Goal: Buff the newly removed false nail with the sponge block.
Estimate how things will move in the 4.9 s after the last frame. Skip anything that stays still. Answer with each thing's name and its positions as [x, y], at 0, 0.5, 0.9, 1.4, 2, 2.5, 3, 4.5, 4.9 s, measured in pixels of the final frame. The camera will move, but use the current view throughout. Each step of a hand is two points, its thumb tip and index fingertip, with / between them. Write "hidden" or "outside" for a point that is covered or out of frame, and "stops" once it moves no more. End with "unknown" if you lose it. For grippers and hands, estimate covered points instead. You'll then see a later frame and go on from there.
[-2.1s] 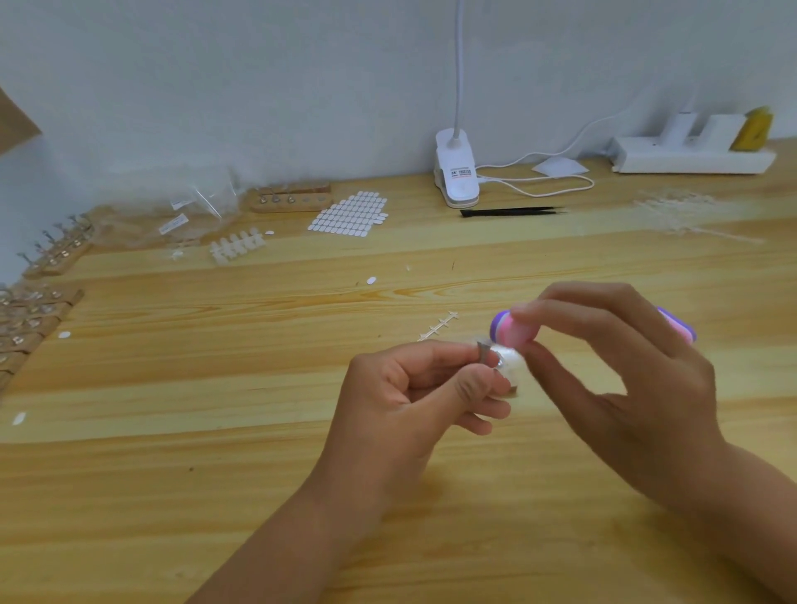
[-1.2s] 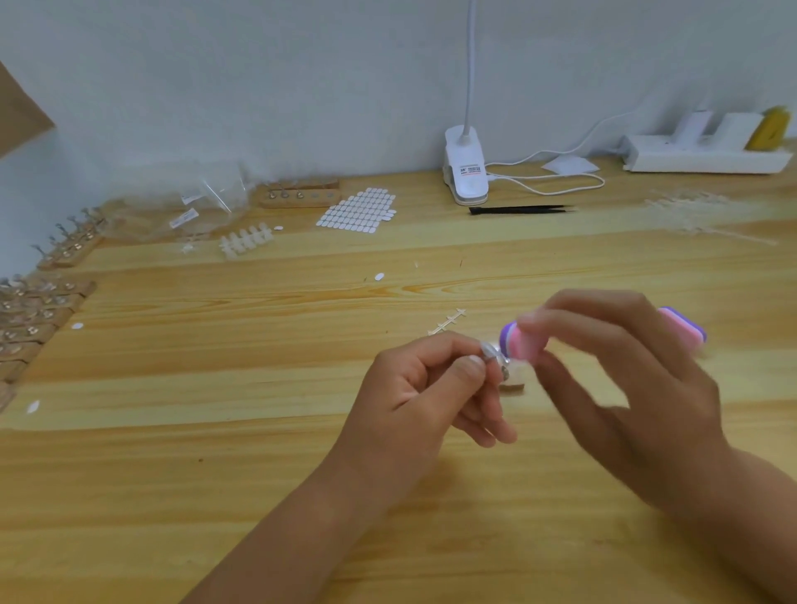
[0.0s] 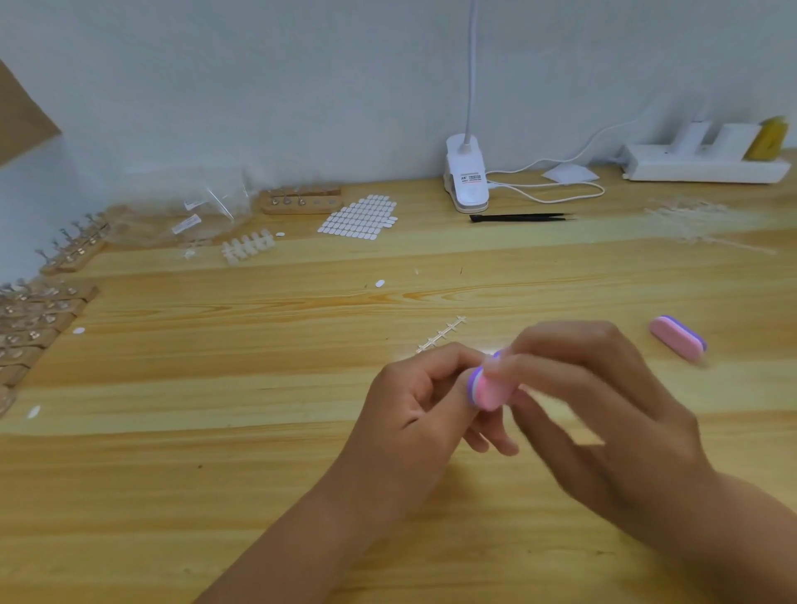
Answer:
pink and purple sponge buffer block: [491, 385] [516, 354] [482, 396] [510, 360] [513, 360] [499, 377] [497, 370] [524, 337] [528, 336]
left hand: [491, 368]/[511, 391] [478, 366]/[503, 394] [483, 370]/[507, 391] [485, 361]/[505, 373] [501, 369]/[514, 371] [495, 370]/[503, 366] [492, 367]/[502, 366] [479, 363]/[493, 364] [481, 365]/[495, 365]
right hand: [518, 369]/[488, 363] [539, 349]/[521, 329] [508, 375]/[481, 372] [531, 356]/[510, 340] [537, 351]/[518, 341] [528, 361]/[505, 353] [524, 355]/[503, 344] [544, 336]/[525, 325] [543, 337]/[528, 319]

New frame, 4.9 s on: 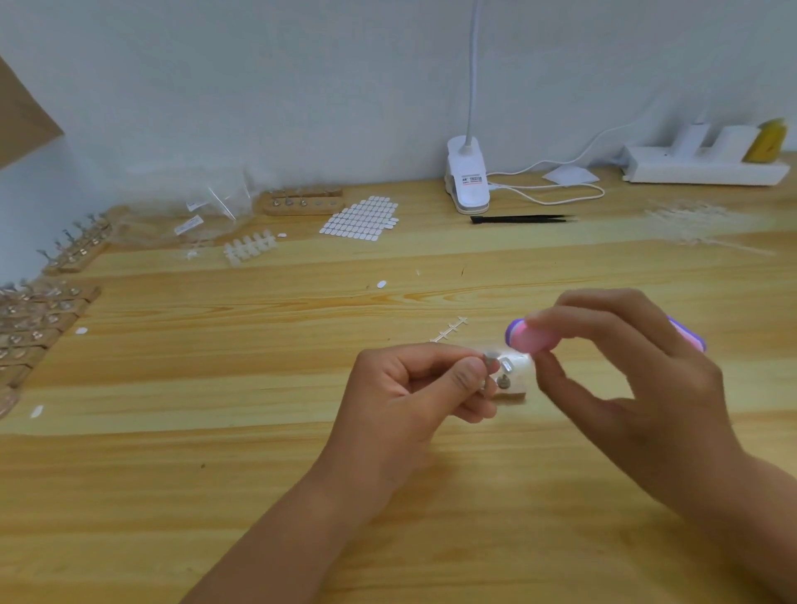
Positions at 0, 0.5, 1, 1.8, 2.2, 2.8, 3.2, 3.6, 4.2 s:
pink and purple sponge buffer block: [529, 336] [509, 352] [534, 327] [550, 360] [544, 372] [583, 352] [586, 341] [522, 362] [519, 362]
pale false nail on metal stand: [489, 360] [483, 356] [477, 351] [487, 372] [484, 375] stops
pale false nail on metal stand: [504, 372] [504, 372] [504, 372] [504, 372] [504, 372] [513, 372] [515, 393] [507, 387] [504, 384]
left hand: [483, 365]/[497, 365] [492, 373]/[509, 375] [479, 352]/[483, 352] [484, 372]/[485, 374] [482, 378]/[480, 379] [499, 388]/[503, 343] [511, 396]/[505, 361] [509, 400]/[503, 359] [515, 394]/[509, 350]
right hand: [545, 338]/[530, 320] [537, 346]/[515, 331] [551, 324]/[535, 308] [553, 374]/[536, 351] [505, 378]/[505, 362] [520, 388]/[517, 366] [573, 355]/[529, 336] [525, 369]/[510, 340] [527, 366]/[514, 334]

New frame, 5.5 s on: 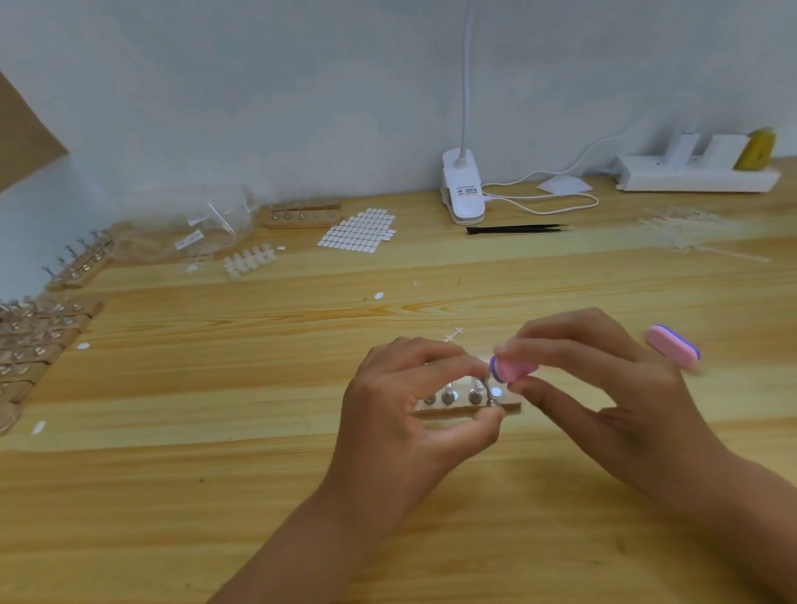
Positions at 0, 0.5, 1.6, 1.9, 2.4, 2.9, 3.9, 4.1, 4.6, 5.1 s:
pink and purple sponge buffer block: [511, 367] [495, 383] [519, 354] [523, 349] [510, 359] [502, 372] [508, 368] [514, 357] [527, 336] [511, 345]
pale false nail on metal stand: [489, 392] hidden [487, 372] [494, 378] [490, 374] [493, 393] [499, 390] [489, 367] [484, 364] [488, 372]
left hand: [496, 405]/[495, 369] [509, 403]/[500, 363] [498, 388]/[496, 346] [500, 399]/[500, 350] [496, 397]/[497, 352] [499, 401]/[501, 351] [509, 393]/[513, 347] [494, 383]/[491, 335] [496, 381]/[493, 338] [499, 388]/[498, 349]
right hand: [522, 375]/[504, 347] [508, 386]/[491, 355] [526, 362]/[530, 332] [530, 354]/[527, 326] [521, 365]/[511, 343] [517, 370]/[504, 339] [521, 370]/[515, 341] [524, 364]/[512, 346] [528, 344]/[531, 320] [518, 355]/[516, 323]

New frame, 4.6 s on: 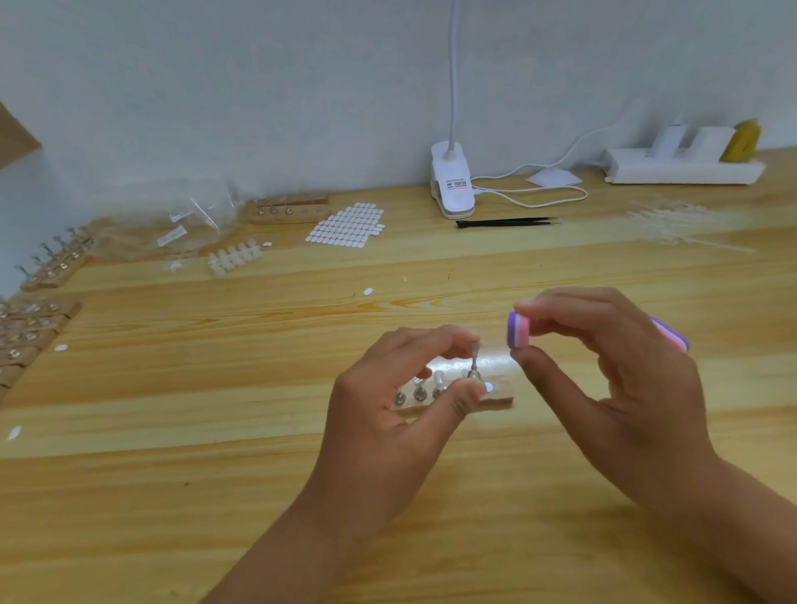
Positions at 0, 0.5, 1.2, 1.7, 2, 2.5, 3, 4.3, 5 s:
pink and purple sponge buffer block: [518, 330] [502, 340] [508, 335] [501, 360] [516, 336] [516, 339] [499, 360] [473, 389] [475, 393]
left hand: [486, 376]/[484, 332] [490, 383]/[488, 343] [483, 379]/[480, 343] [491, 381]/[496, 346] [464, 363]/[483, 336] [458, 377]/[499, 379] [478, 380]/[490, 386] [481, 374]/[484, 395] [475, 370]/[485, 389]
right hand: [519, 338]/[522, 313] [509, 349]/[507, 317] [516, 346]/[512, 321] [506, 363]/[508, 340] [518, 347]/[522, 317] [520, 350]/[522, 317] [519, 356]/[507, 327] [492, 374]/[471, 365] [494, 382]/[475, 370]

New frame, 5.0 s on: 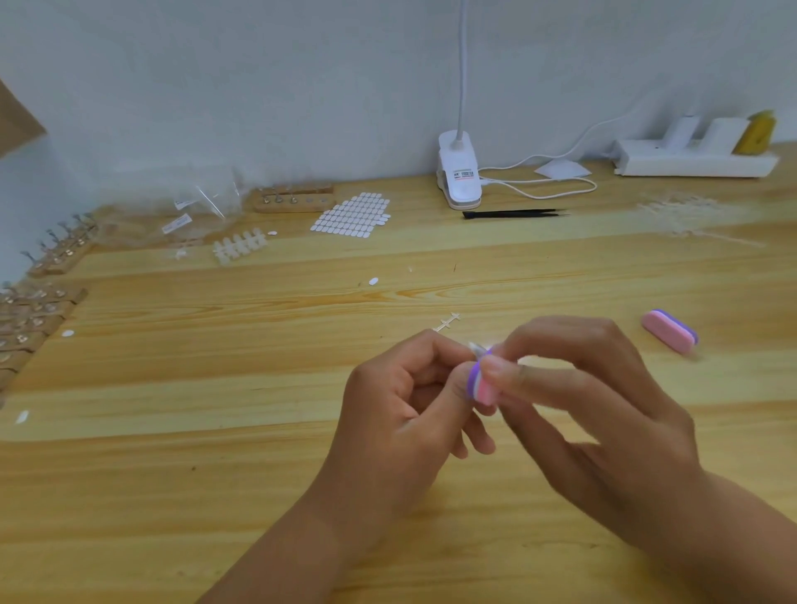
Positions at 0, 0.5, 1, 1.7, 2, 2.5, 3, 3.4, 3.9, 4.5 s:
pink and purple sponge buffer block: [483, 381] [489, 369] [505, 349] [476, 384] [491, 364] [483, 382] [505, 349] [516, 365] [518, 351] [526, 346]
left hand: [483, 359]/[493, 377] [482, 357]/[490, 376] [474, 357]/[486, 376] [488, 358]/[483, 382] [483, 356]/[481, 376] [490, 361]/[486, 383] [480, 353]/[484, 379] [484, 362]/[496, 390] [484, 365]/[502, 390] [469, 352]/[492, 360]
right hand: [502, 371]/[483, 358] [502, 364]/[486, 355] [515, 349]/[499, 340] [500, 368]/[479, 357] [504, 359]/[499, 339] [508, 363]/[482, 353] [518, 348]/[502, 332] [528, 356]/[517, 339] [527, 350]/[510, 341] [536, 347]/[539, 323]

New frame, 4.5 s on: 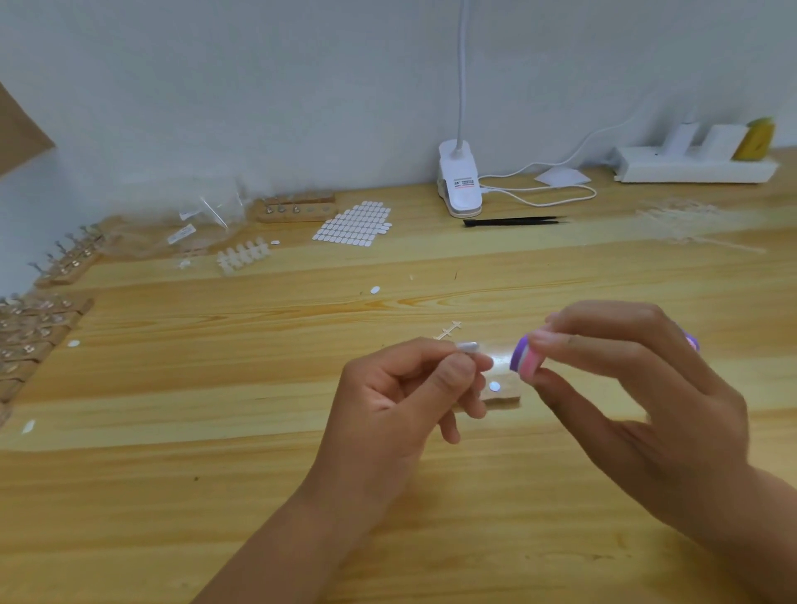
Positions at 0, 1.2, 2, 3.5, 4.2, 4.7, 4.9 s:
pink and purple sponge buffer block: [526, 356] [510, 362] [480, 386] [494, 368] [500, 360] [506, 366] [521, 339]
pale false nail on metal stand: [467, 349] [476, 364] hidden hidden [480, 365] [480, 357] [475, 357]
left hand: [469, 362]/[492, 370] [505, 395]/[484, 340] [505, 407]/[493, 378] [508, 402]/[497, 355] [484, 385]/[474, 343] [478, 379]/[481, 346] [469, 375]/[477, 347]
right hand: [535, 357]/[538, 334] [523, 364]/[521, 337] [512, 375]/[485, 349] [519, 355]/[499, 332] [529, 351]/[506, 329] [523, 358]/[501, 336] [540, 339]/[516, 321]

